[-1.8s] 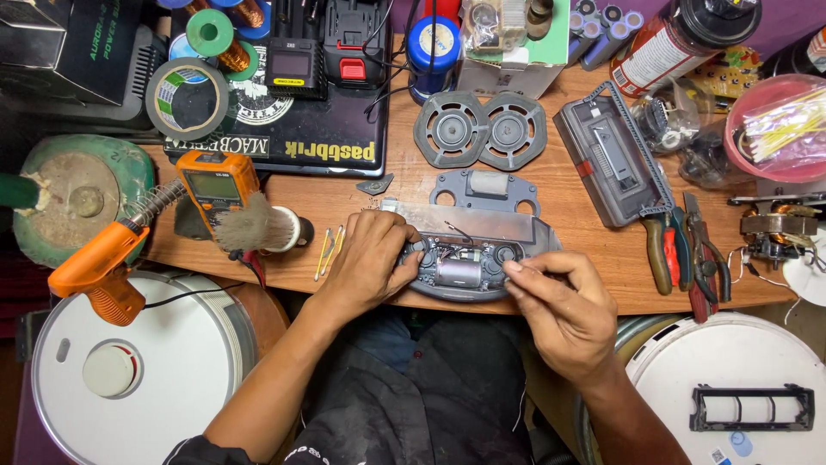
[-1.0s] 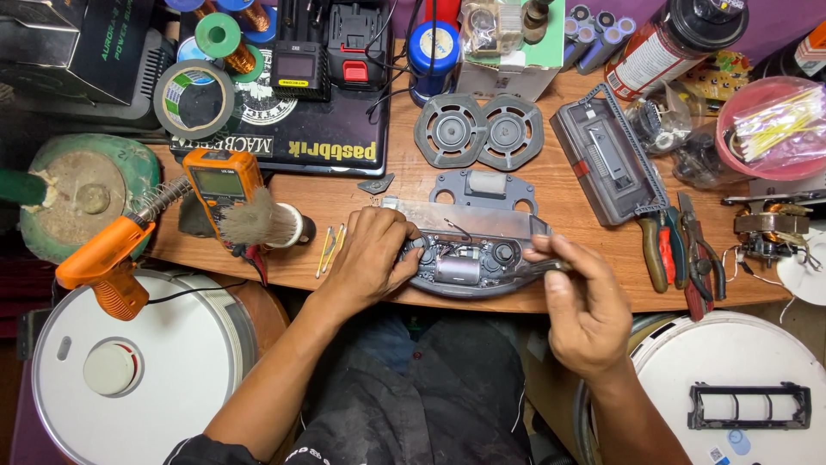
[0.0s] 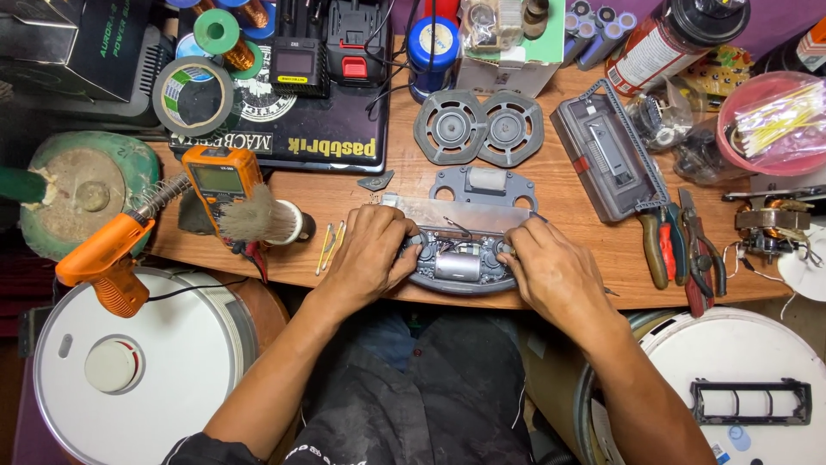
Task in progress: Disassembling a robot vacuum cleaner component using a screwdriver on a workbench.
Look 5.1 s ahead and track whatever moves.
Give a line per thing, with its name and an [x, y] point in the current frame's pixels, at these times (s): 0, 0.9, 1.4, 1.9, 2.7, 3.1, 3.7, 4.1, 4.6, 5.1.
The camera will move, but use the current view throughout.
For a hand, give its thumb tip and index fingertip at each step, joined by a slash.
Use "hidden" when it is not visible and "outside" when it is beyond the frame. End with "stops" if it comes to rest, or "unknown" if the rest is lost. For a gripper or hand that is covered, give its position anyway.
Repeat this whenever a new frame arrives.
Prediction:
screwdriver with brass end cap: [563, 271] [560, 265] [557, 261] [556, 262] [555, 265] [555, 266] [557, 266] [557, 257] [527, 240] [494, 226]
right hand: [505, 256]/[512, 247] [506, 250]/[512, 242] [507, 245]/[513, 236] [507, 246]/[512, 237] [509, 247]/[515, 240] [509, 247]/[514, 238] [505, 252]/[510, 245] [503, 256]/[511, 237] [518, 256]/[539, 231] [470, 234]/[487, 217]

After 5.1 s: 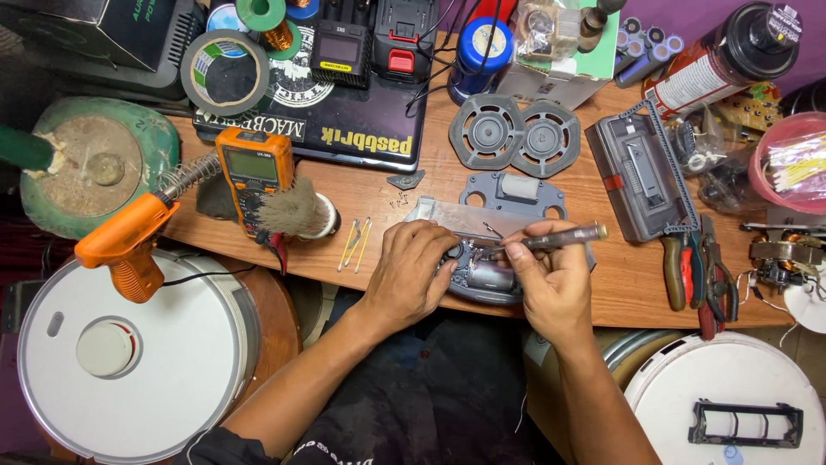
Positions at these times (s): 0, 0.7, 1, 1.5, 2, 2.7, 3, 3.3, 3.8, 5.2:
screwdriver with brass end cap: [539, 242] [445, 244] [445, 242] [442, 240] [452, 247] [452, 247] [451, 244] [456, 239] [458, 237] [450, 258]
right hand: [514, 247]/[532, 231] [502, 279]/[500, 269] [496, 256]/[491, 266] [487, 241]/[489, 252] [482, 244]/[489, 248] stops

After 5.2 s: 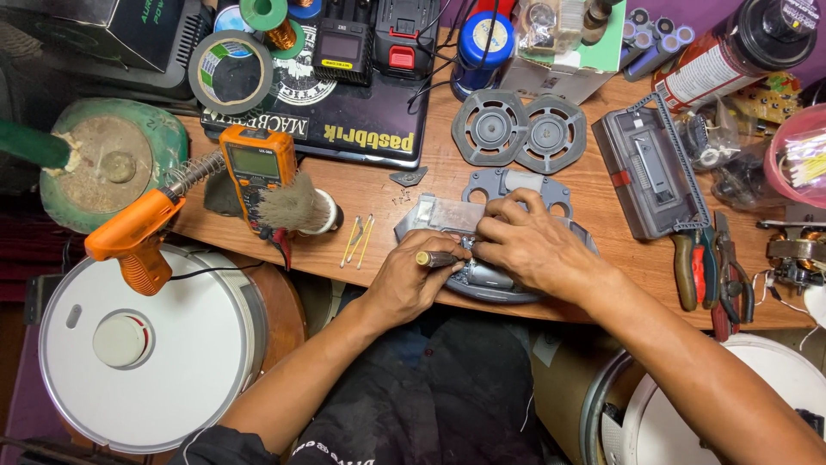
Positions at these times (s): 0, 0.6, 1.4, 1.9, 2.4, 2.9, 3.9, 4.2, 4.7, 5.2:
screwdriver with brass end cap: [444, 258] [443, 261] [442, 265] [439, 267] [442, 272] [414, 250] [451, 252] [448, 251] [457, 236] [456, 208]
motor with twin gearboxes: [492, 274] [492, 274] [492, 274] [492, 274] [492, 274] [492, 274] [492, 270] [495, 269] [509, 256] [514, 227]
left hand: [462, 265]/[460, 254] [462, 266]/[463, 255] [460, 268]/[460, 259] [462, 268]/[462, 259] [463, 271]/[462, 263] [442, 253]/[437, 242] [438, 255]/[439, 246] [444, 255]/[454, 235] [451, 239]/[459, 215] [455, 210]/[462, 189]
right hand: [482, 249]/[490, 252] [476, 257]/[489, 256] [484, 252]/[490, 255] [475, 260]/[485, 256] [480, 255]/[491, 255] [485, 250]/[493, 251] [543, 269]/[546, 262] [544, 264]/[546, 254] [563, 248]/[560, 231] [572, 213]/[570, 196]

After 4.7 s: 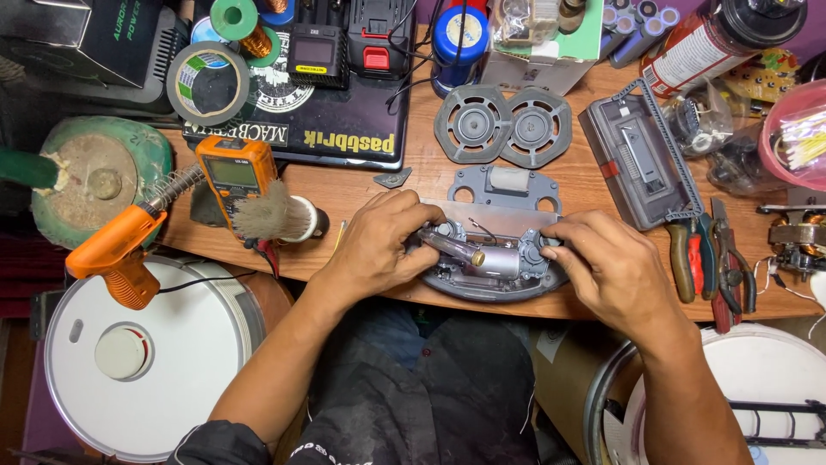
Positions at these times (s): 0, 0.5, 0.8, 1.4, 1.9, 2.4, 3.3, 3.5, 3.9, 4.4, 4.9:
screwdriver with brass end cap: [439, 242] [435, 218] [433, 208] [421, 173] [424, 182] [438, 178] stops
motor with twin gearboxes: [493, 260] [497, 225] [498, 208] [557, 211] [555, 216] [555, 215] [560, 208] [562, 208] [564, 225] [554, 234] [536, 225]
translucent grey vacuum module housing: [484, 253] [484, 253] [484, 253] [484, 253] [484, 253] [484, 253] [490, 267] [476, 269] [462, 271] stops
left hand: [433, 246]/[439, 221] [435, 216]/[441, 195] [434, 203]/[442, 178] [418, 175]/[420, 167] [423, 186]/[426, 178] [433, 187]/[434, 179] [427, 265]/[441, 229] [420, 262]/[432, 232] [408, 260]/[422, 227] stops
right hand: [548, 250]/[544, 232] [555, 213]/[552, 195] [555, 194]/[553, 182] [622, 195]/[626, 183] [618, 201]/[620, 190] [614, 201]/[618, 191] [622, 196]/[626, 185] [625, 194]/[629, 184] [627, 213]/[629, 203] [614, 224]/[615, 215] [589, 210]/[592, 198]

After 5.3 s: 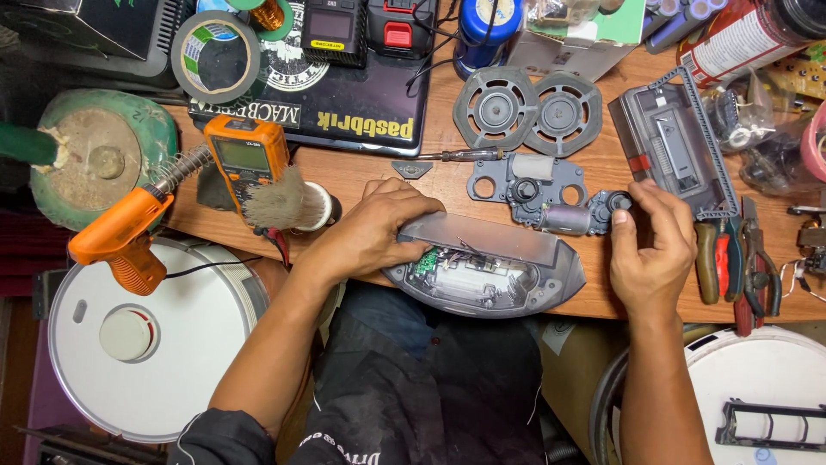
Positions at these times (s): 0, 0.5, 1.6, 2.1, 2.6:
screwdriver with brass end cap: [456, 155] [456, 155] [450, 157] [451, 158] [560, 224]
right hand: [624, 211]/[634, 185] [439, 300]/[437, 301] [488, 172]/[481, 153] [482, 154]/[478, 153] [566, 237]/[581, 212]

